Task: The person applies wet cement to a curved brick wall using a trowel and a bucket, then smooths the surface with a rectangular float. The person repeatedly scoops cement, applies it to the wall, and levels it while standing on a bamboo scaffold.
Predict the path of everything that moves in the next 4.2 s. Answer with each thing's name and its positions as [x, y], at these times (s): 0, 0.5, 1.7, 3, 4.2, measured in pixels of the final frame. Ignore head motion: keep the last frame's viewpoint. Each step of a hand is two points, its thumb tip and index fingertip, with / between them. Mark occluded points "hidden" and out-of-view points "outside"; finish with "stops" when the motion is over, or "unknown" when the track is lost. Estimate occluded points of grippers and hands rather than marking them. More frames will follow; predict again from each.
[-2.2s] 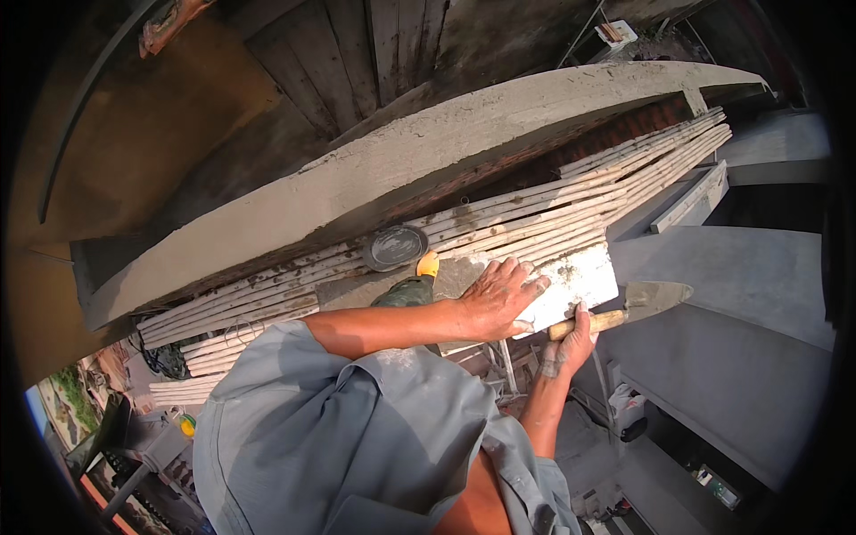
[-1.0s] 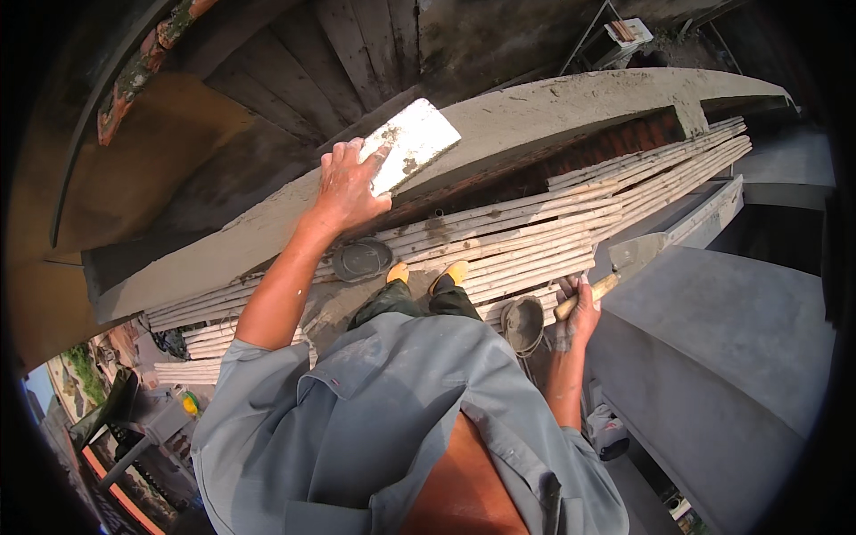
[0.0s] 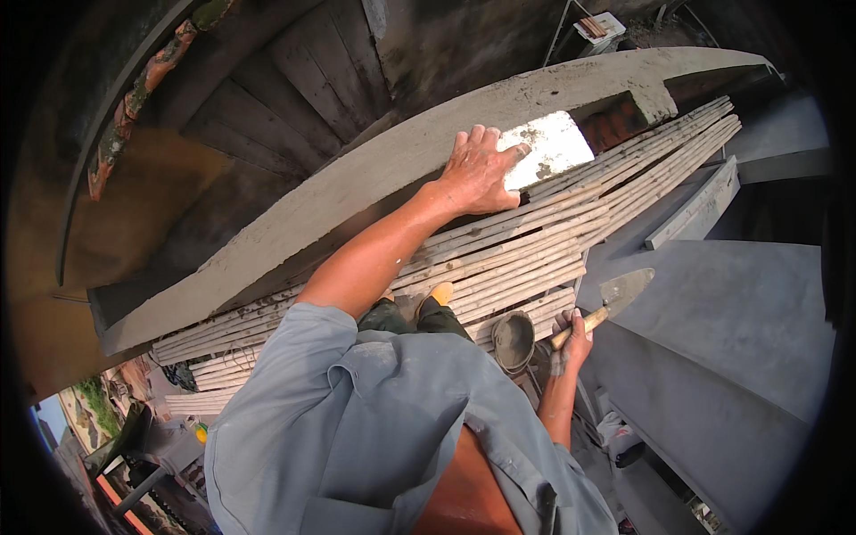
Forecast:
white rectangular foam float: [543, 150] [520, 86] [587, 81] [448, 110] [198, 273]
steel trowel with wooden handle: [609, 304] [607, 336] [576, 327] [599, 287] [542, 229]
left hand: [507, 195]/[521, 151] [511, 128]/[504, 98] [577, 112]/[572, 86] [442, 162]/[433, 114] [227, 294]/[196, 285]
right hand: [576, 313]/[575, 310] [576, 339]/[574, 339] [547, 339]/[549, 344] [579, 306]/[581, 307] [531, 254]/[536, 254]

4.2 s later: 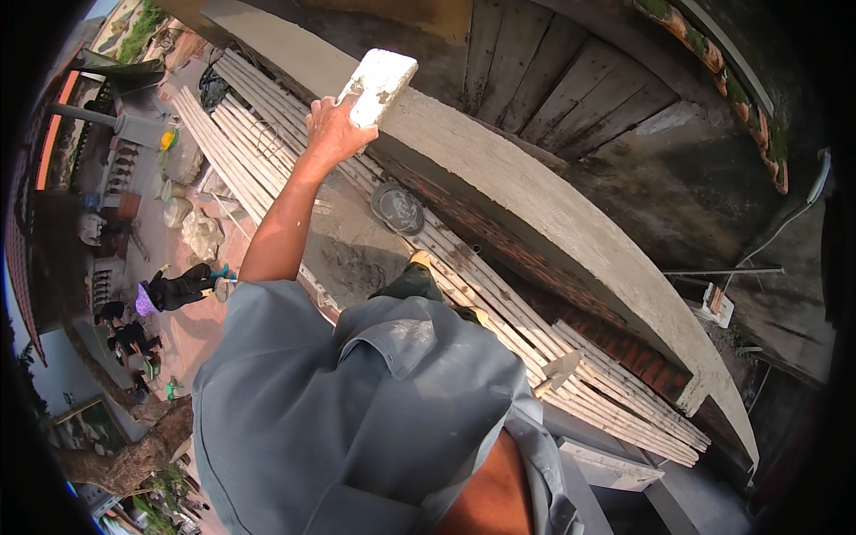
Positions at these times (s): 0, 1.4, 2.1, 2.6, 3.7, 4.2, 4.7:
white rectangular foam float: [376, 88] [473, 137] stops
steel trowel with wooden handle: [555, 377] [503, 292] [407, 228] [297, 194] [202, 180] [195, 203] [214, 217]
left hand: [370, 132]/[359, 90] [357, 215]/[341, 198] [285, 287]/[282, 282] [269, 242]/[280, 249] [219, 188]/[219, 186] [208, 210]/[209, 211] [225, 217]/[227, 222]
right hand: [531, 379]/[532, 383] [508, 298]/[516, 301] [420, 256]/[436, 249] [313, 223]/[321, 216] [294, 152]/[306, 151] [318, 176]/[326, 178] [311, 191]/[317, 193]

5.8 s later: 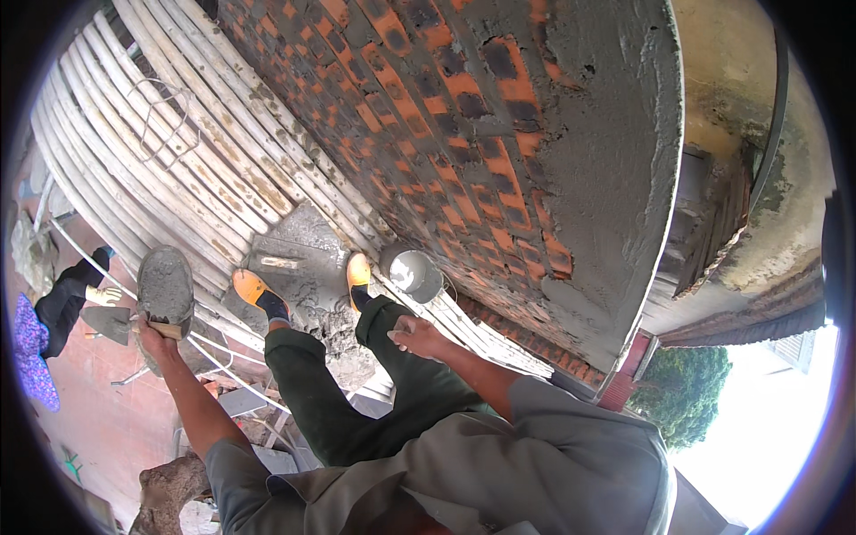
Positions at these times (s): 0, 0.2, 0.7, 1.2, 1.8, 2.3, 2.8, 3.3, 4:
steel trowel with wooden handle: [128, 325] [146, 340] [354, 416] [536, 375] [493, 409] [443, 417] [424, 423] [393, 430] [567, 479]
cement-filled bucket: [166, 292] [186, 304] [447, 355] [527, 389] [492, 370] [458, 381] [455, 386] [428, 403] [506, 468]
left hand: [142, 312]/[147, 308] [165, 329]/[169, 325] [421, 451]/[407, 436] [538, 420]/[530, 410] [506, 419]/[490, 412] [461, 427]/[448, 419] [452, 434]/[443, 431] [435, 436]/[428, 435] [564, 493]/[554, 483]
right hand: [389, 335]/[399, 337] [382, 331]/[386, 319] [333, 353]/[329, 305] [349, 353]/[340, 332] [666, 260]/[662, 229] [635, 308]/[636, 294] [653, 189]/[653, 154] [679, 230]/[673, 210] [358, 376]/[327, 340]

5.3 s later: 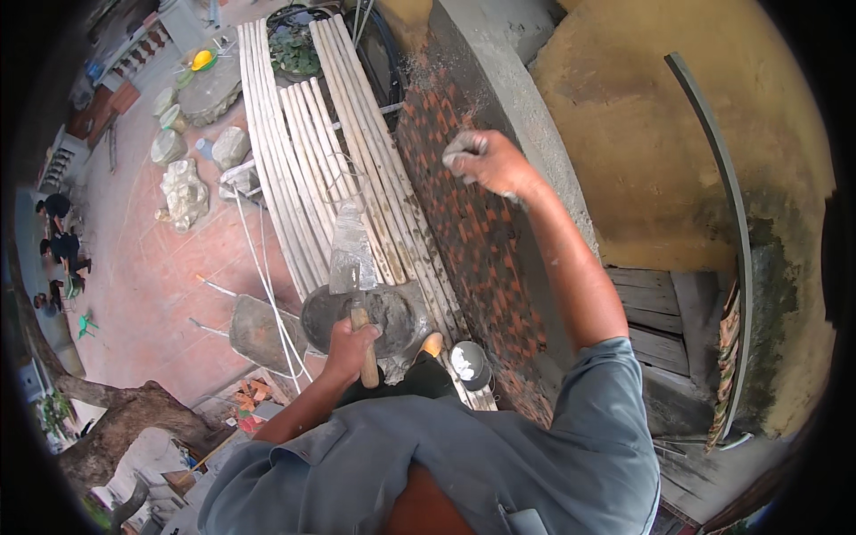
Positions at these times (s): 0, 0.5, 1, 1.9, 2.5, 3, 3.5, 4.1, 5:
steel trowel with wooden handle: [356, 286] [384, 266] [397, 263] [365, 276] [362, 279] [373, 288] [384, 285] [404, 299] [379, 294]
cement-filled bucket: [361, 320] [384, 295] [396, 298] [384, 308] [386, 310] [407, 320] [418, 326] [431, 337] [402, 328]
left hand: [376, 330]/[376, 329] [401, 313]/[401, 313] [412, 313]/[410, 314] [382, 317]/[382, 314] [377, 319]/[375, 318] [383, 322]/[380, 318] [390, 324]/[388, 318] [407, 331]/[405, 324] [391, 332]/[387, 331]
right hand: [469, 156]/[466, 142] [382, 325]/[383, 302] [396, 326]/[393, 312] [603, 243]/[597, 235] [574, 200]/[565, 194] [563, 220]/[564, 203] [603, 379]/[611, 369] [600, 389]/[609, 379] [555, 244]/[596, 245]

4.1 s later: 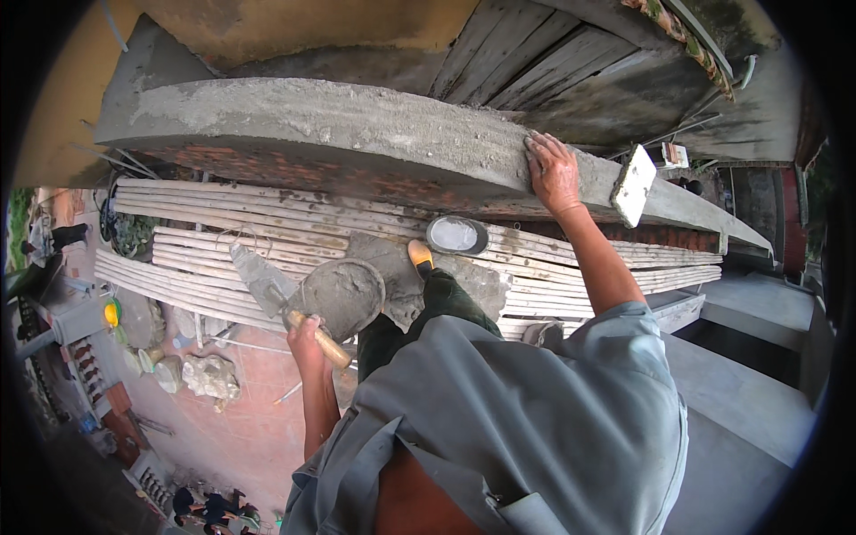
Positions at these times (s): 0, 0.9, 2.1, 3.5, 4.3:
steel trowel with wooden handle: [285, 304] [273, 320] [249, 355] [258, 318] [237, 303]
cement-filled bucket: [337, 298] [310, 320] [265, 351] [278, 294] [281, 304]
left hand: [313, 318]/[310, 314] [307, 331]/[306, 333] [274, 359]/[275, 357] [273, 315]/[276, 313] [254, 338]/[254, 330]
right hand: [533, 159]/[530, 142] [292, 140]/[324, 88] [144, 130]/[151, 105] [353, 302]/[357, 285] [289, 299]/[313, 308]

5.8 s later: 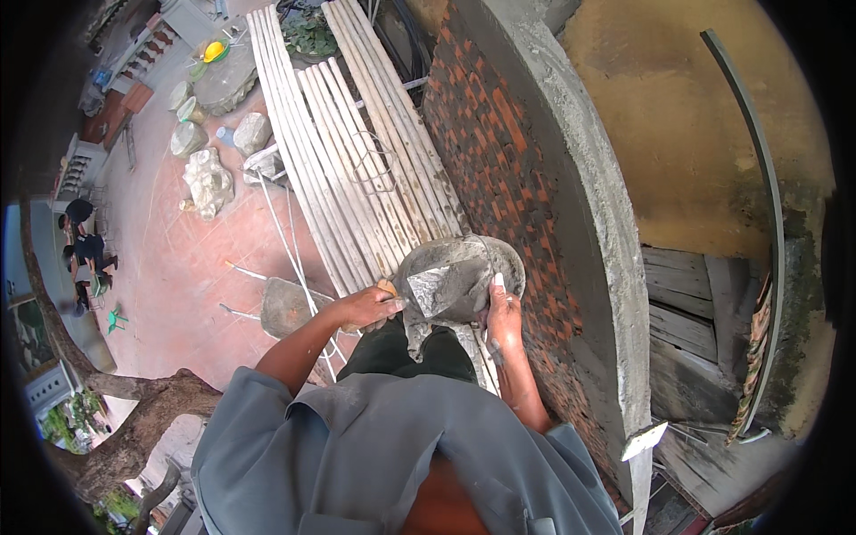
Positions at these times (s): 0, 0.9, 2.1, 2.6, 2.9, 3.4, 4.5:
steel trowel with wooden handle: [420, 290] [439, 21] [526, 135] [560, 266] [498, 322] [460, 325] [468, 338]
cement-filled bucket: [461, 280] [483, 318] [504, 334] [510, 356] [511, 355] [507, 350] [519, 379]
left hand: [402, 306]/[390, 317] [449, 51]/[444, 49] [528, 181]/[516, 172] [559, 303]/[547, 295] [482, 346]/[480, 334] [427, 318]/[423, 302] [442, 328]/[458, 321]
right hand: [497, 277]/[486, 305] [514, 327]/[504, 347] [524, 343]/[510, 363] [521, 360]/[511, 378] [519, 357]/[501, 373] [528, 345]/[503, 357] [543, 378]/[518, 382]

